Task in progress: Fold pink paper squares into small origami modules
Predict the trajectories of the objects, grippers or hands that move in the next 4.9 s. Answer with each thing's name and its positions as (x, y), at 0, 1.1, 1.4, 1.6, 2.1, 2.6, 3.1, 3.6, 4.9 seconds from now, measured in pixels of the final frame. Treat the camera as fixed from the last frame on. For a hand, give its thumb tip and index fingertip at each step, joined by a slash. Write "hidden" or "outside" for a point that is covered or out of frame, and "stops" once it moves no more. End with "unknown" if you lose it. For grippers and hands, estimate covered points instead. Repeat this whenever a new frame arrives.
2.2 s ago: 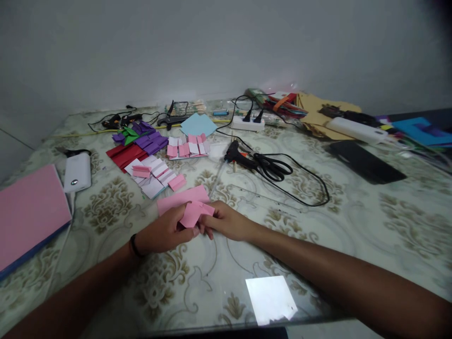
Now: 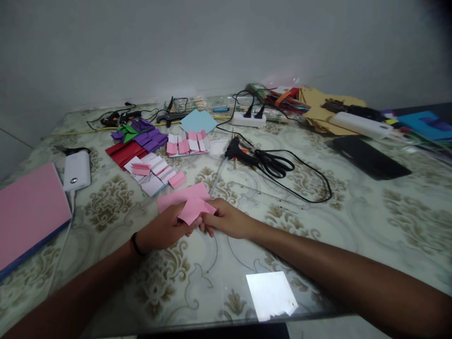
left hand: (200, 220)/(197, 228) (203, 222)/(197, 230) (205, 223)/(196, 231) (203, 223)/(198, 230) (204, 223)/(196, 231) (204, 223)/(199, 230) (203, 222)/(199, 229) (203, 224)/(197, 231) (195, 212)/(193, 223)

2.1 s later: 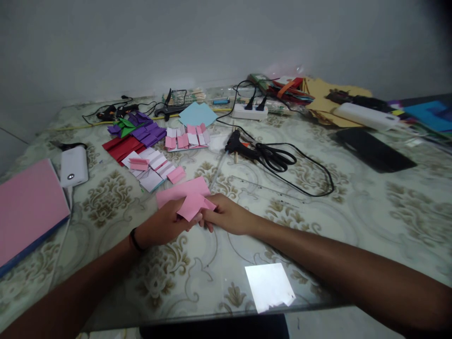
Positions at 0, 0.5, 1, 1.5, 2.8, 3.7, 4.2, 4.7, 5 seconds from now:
left hand: (204, 218)/(195, 227) (204, 218)/(198, 226) (203, 217)/(198, 224) (202, 219)/(196, 226) (194, 208)/(193, 218) (195, 202)/(188, 212) (194, 213)/(196, 220) (194, 201)/(184, 213) (191, 198)/(187, 210)
right hand: (196, 216)/(204, 226) (196, 216)/(203, 225) (197, 216)/(203, 226) (197, 216)/(203, 227) (192, 213)/(200, 226) (194, 213)/(198, 226) (193, 213)/(201, 226) (193, 209)/(200, 226) (193, 207)/(199, 226)

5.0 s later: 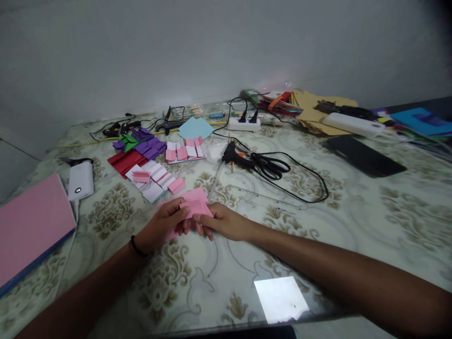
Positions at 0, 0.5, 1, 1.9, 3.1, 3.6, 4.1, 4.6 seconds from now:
left hand: (191, 208)/(187, 219) (191, 208)/(185, 221) (192, 212)/(183, 221) (192, 219)/(190, 226) (194, 219)/(194, 228) (195, 219)/(192, 229) (191, 225)/(194, 229) (194, 222)/(193, 231)
right hand: (192, 217)/(200, 235) (193, 218)/(201, 236) (194, 220)/(199, 234) (193, 221)/(199, 233) (192, 226)/(194, 237) (193, 231)/(194, 239) (196, 229)/(197, 239) (198, 228)/(201, 241)

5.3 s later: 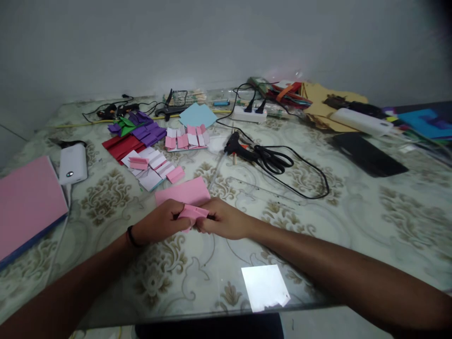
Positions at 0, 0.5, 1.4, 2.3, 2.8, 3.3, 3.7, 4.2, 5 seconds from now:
folded pink paper square: (193, 213) (195, 206) (195, 205) (195, 202) (196, 201) (196, 199) (192, 197) (191, 203) (192, 208)
left hand: (190, 220)/(178, 225) (192, 212)/(187, 223) (194, 202)/(186, 223) (192, 200)/(190, 223) (189, 197)/(186, 220) (187, 195)/(191, 206) (186, 194)/(187, 196) (183, 199)/(184, 202) (191, 211)/(188, 200)
right hand: (199, 224)/(205, 233) (197, 221)/(205, 234) (192, 221)/(197, 233) (191, 212)/(193, 229) (190, 214)/(192, 229) (191, 210)/(197, 230) (201, 192)/(198, 227) (196, 198)/(198, 225) (192, 202)/(200, 222)

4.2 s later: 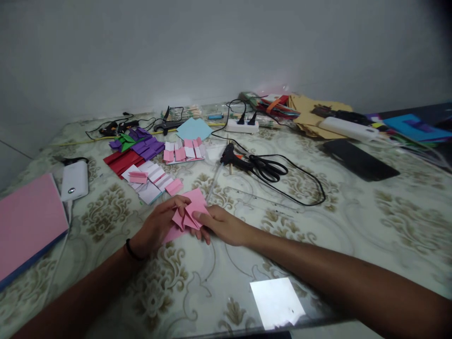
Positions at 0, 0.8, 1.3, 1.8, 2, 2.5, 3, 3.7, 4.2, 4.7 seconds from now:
folded pink paper square: (189, 217) (191, 221) (190, 223) (193, 222) (192, 216) (191, 215) (189, 219) (188, 217) (188, 213) (192, 206)
left hand: (182, 212)/(182, 215) (190, 224)/(187, 213) (194, 226)/(199, 220) (195, 226)/(203, 226) (191, 223)/(196, 223) (188, 210)/(188, 208) (188, 210)/(188, 202) (181, 209)/(186, 213) (189, 216)/(192, 211) (183, 211)/(190, 213)
right hand: (194, 211)/(197, 239) (191, 215)/(199, 235) (197, 203)/(202, 222) (197, 200)/(197, 212) (192, 211)/(190, 191) (191, 216)/(187, 195) (193, 218)/(194, 219) (192, 222)/(192, 218) (197, 213)/(198, 212) (194, 208)/(198, 190)

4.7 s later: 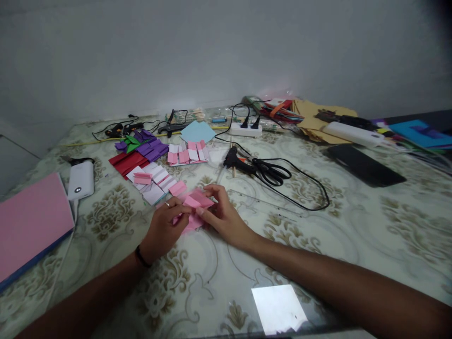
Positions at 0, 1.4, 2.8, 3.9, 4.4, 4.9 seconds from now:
folded pink paper square: (196, 207) (195, 222) (195, 225) (199, 228) stops
left hand: (187, 212)/(194, 215) (190, 221)/(192, 207) (189, 223)/(190, 222) (185, 217)/(190, 215) (189, 211)/(185, 222) (192, 212)/(188, 222)
right hand: (197, 209)/(202, 192) (197, 220)/(198, 222) (195, 226)/(200, 229) (191, 219)/(184, 214) (195, 213)/(199, 226) (191, 218)/(192, 224)

